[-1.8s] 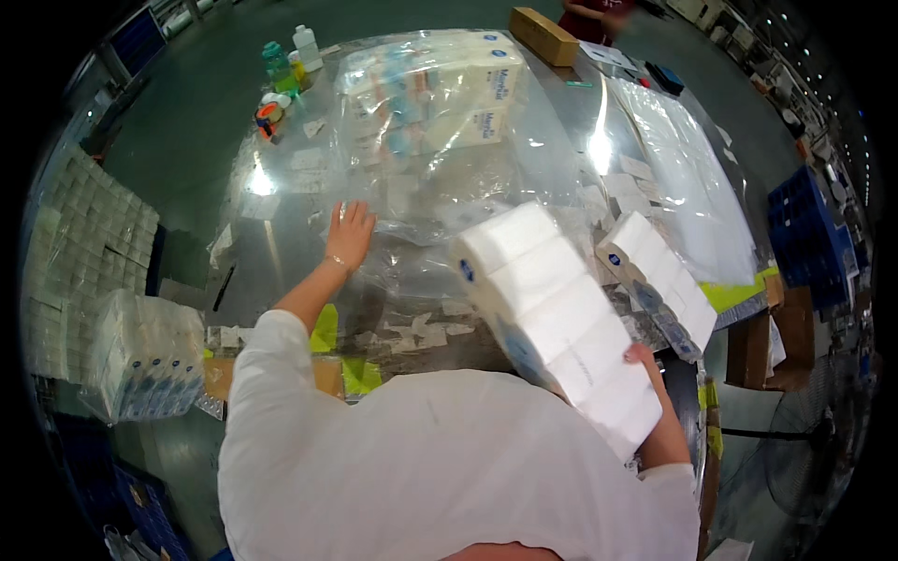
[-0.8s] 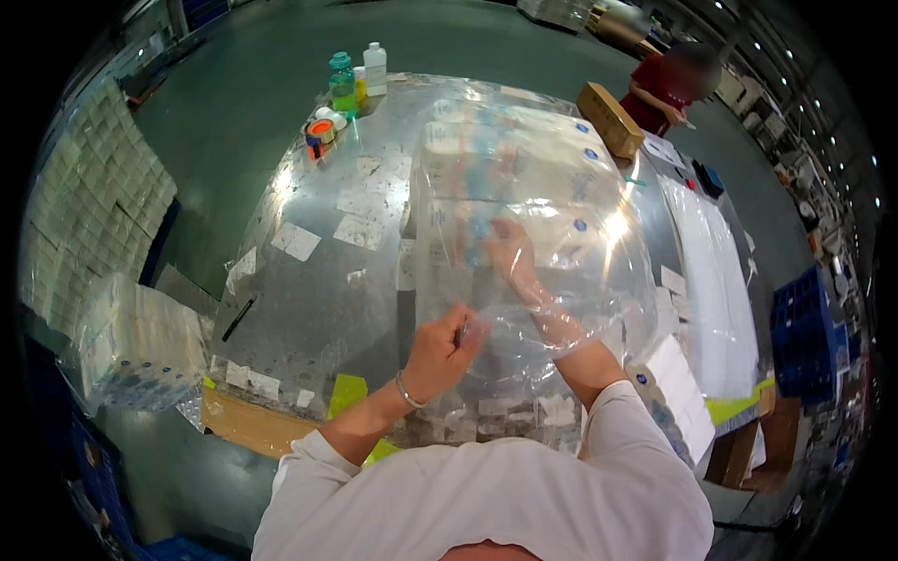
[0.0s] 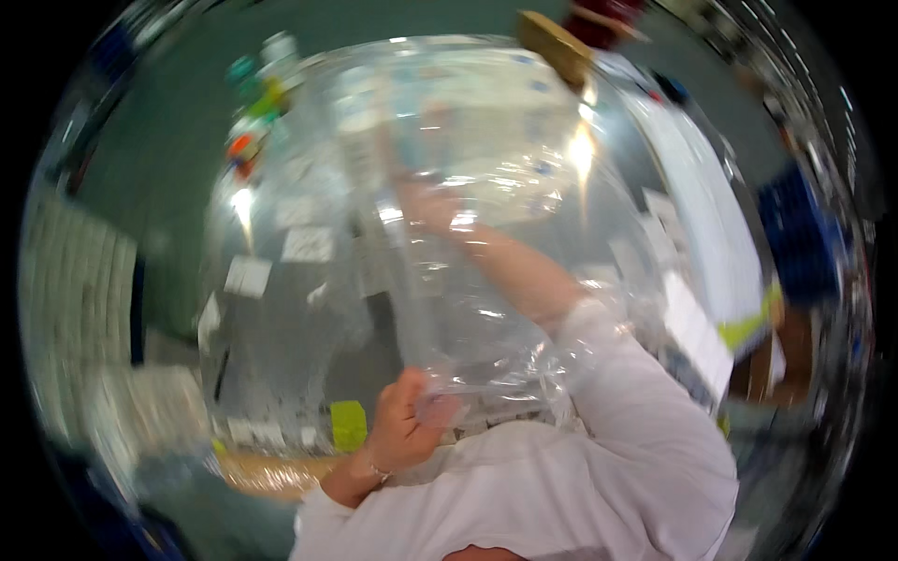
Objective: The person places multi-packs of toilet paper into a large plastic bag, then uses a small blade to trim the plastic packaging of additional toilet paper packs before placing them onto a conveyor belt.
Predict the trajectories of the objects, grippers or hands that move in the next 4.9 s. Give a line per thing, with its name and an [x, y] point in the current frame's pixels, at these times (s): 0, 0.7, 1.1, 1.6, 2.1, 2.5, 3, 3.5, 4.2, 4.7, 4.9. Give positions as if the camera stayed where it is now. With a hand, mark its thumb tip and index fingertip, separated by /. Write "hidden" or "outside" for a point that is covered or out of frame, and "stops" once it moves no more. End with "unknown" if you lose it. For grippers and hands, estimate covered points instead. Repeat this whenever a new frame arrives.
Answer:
large clear plastic bag: [470, 224] [429, 228] stops
toilet paper multi-pack: [690, 337] [682, 335] [655, 328] [637, 349] [665, 346] [645, 324] [551, 305] [562, 292] [587, 286] [602, 292] [614, 306]
teal utility knife: [594, 104] [594, 104] [594, 104] [594, 104] [594, 104] [594, 104] [594, 104] [595, 115] [644, 211] [654, 254] [660, 262]
left hand: [453, 398]/[440, 387] [597, 378]/[598, 358] [626, 342]/[605, 322] [606, 343]/[604, 345] [610, 388]/[602, 354] [602, 346]/[591, 329] [515, 348]/[506, 321] [541, 348]/[529, 331] [534, 297]/[534, 282] [598, 222]/[583, 197] [610, 259]/[598, 226]
right hand: [402, 222]/[401, 207] [730, 360]/[736, 358] [671, 372]/[666, 380] [634, 368]/[625, 351] [679, 335]/[675, 310] [671, 287]/[651, 282] [621, 137]/[622, 131] [579, 118]/[586, 113] [631, 223]/[625, 228] [648, 268]/[647, 261] [655, 282]/[656, 272]

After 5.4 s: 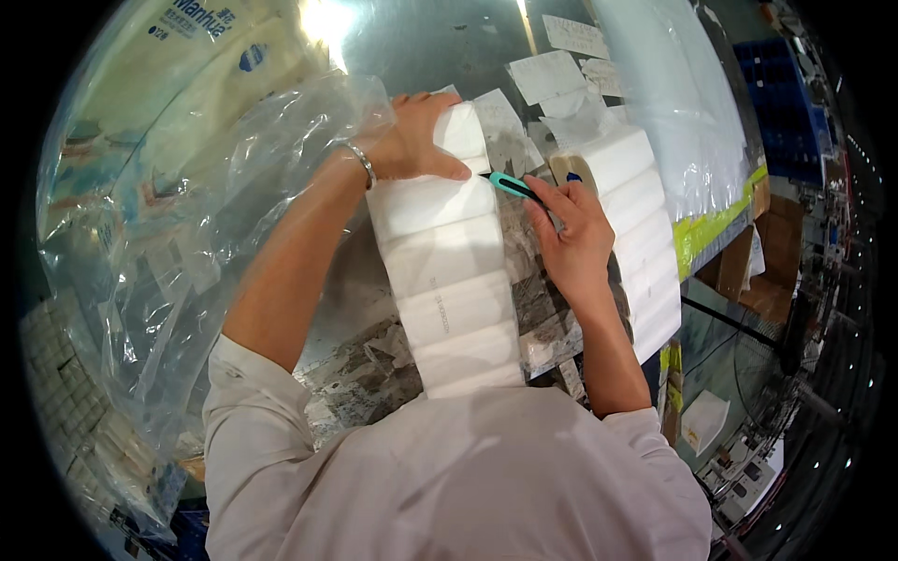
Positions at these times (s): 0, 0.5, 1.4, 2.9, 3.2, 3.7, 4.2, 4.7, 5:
large clear plastic bag: [182, 203] [182, 203] [182, 203] [182, 203] [182, 203] [182, 203] [168, 205] [147, 264] [167, 298]
toilet paper multi-pack: [446, 255] [447, 254] [448, 251] [469, 285] [469, 285] [534, 329] [499, 402] [333, 393] [231, 382]
teal utility knife: [514, 187] [515, 184] [519, 185] [569, 28] stops
right hand: [536, 205]/[538, 180] [539, 204]/[539, 180] [538, 200]/[539, 178] [498, 211]/[497, 191] [500, 239]/[499, 222] [552, 328]/[528, 252] [525, 363]/[503, 345] [353, 363]/[332, 338] [241, 389]/[279, 299]

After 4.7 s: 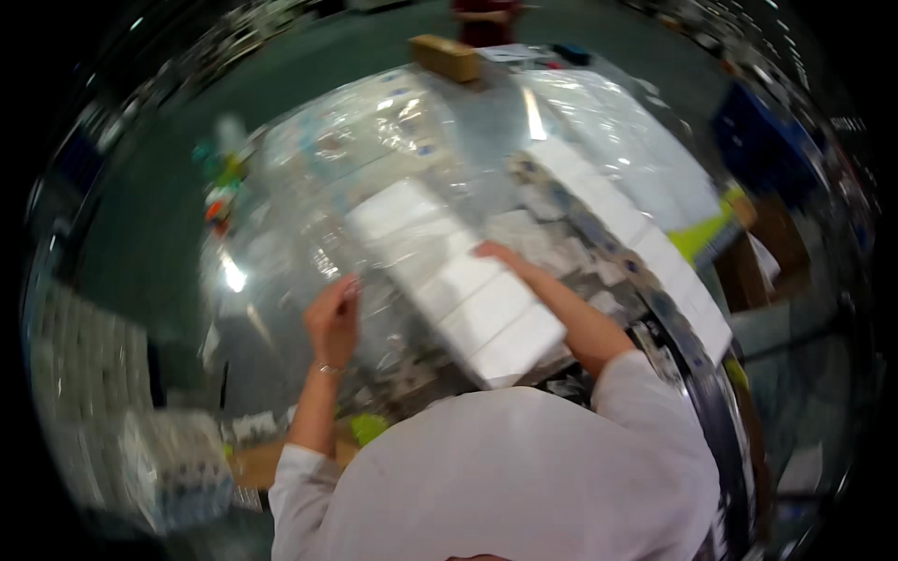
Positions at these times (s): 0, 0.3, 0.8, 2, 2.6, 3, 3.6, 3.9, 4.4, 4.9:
large clear plastic bag: [351, 196] [367, 209] [366, 210] [362, 199] [362, 199] [362, 199] [374, 199] [371, 184] [383, 188] [368, 213]
toilet paper multi-pack: [453, 280] [399, 234] [338, 180] [367, 152] stops
toilet paper multi-pack: [578, 196] [578, 196] [578, 196] [542, 205] [552, 236] [587, 226] [528, 342] [482, 330] [427, 195] [415, 206]
toilet paper multi-pack: [678, 295] [678, 295] [678, 295] [678, 295] [678, 295] [678, 295] [678, 295] [678, 295] [678, 295] [601, 190]
left hand: [347, 293]/[347, 280] [336, 288]/[334, 278] [326, 299]/[326, 289] [512, 238]/[513, 235] [519, 263]/[528, 263] [546, 318]/[534, 260] [362, 315]/[346, 286] [361, 256]/[355, 261] [351, 276]/[349, 274] [493, 289]/[491, 261]
right hand: [471, 254]/[455, 261] [426, 202]/[447, 194] [332, 193]/[328, 161] [548, 214]/[562, 219] [570, 270]/[557, 266] [620, 287]/[605, 256] [600, 352]/[582, 355] [542, 322]/[524, 332] [419, 234]/[433, 218] [633, 193]/[654, 193]

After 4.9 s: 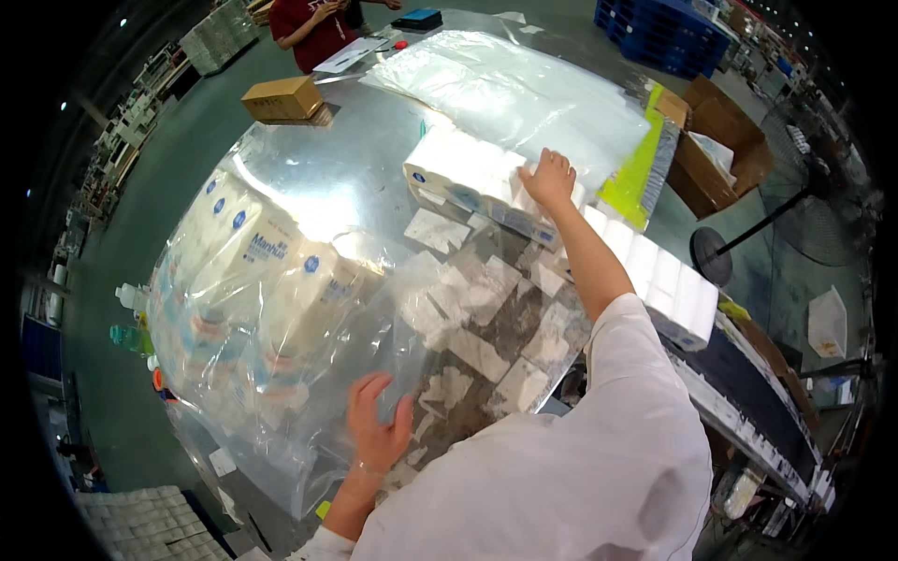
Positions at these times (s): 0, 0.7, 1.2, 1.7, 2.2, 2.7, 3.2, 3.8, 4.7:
toilet paper multi-pack: [484, 182] [455, 267] [517, 374] [397, 450] [272, 322] [270, 303] stops
toilet paper multi-pack: hidden hidden hidden hidden [793, 425] [793, 425] [793, 425] [717, 384] [533, 258]
left hand: [399, 396]/[382, 377] [441, 308]/[446, 302] [357, 461]/[320, 451] [250, 457]/[244, 454] [282, 448]/[278, 444] [406, 430]/[395, 411] [468, 345]/[460, 324] [475, 345]/[458, 326] [520, 255]/[531, 262]
right hand: [519, 172]/[544, 158] [486, 272]/[476, 277] [600, 383]/[574, 351] [463, 433]/[435, 391] [260, 361]/[263, 304] [625, 234]/[635, 223] [663, 286]/[670, 276] [785, 399]/[786, 409] [600, 253]/[593, 257]

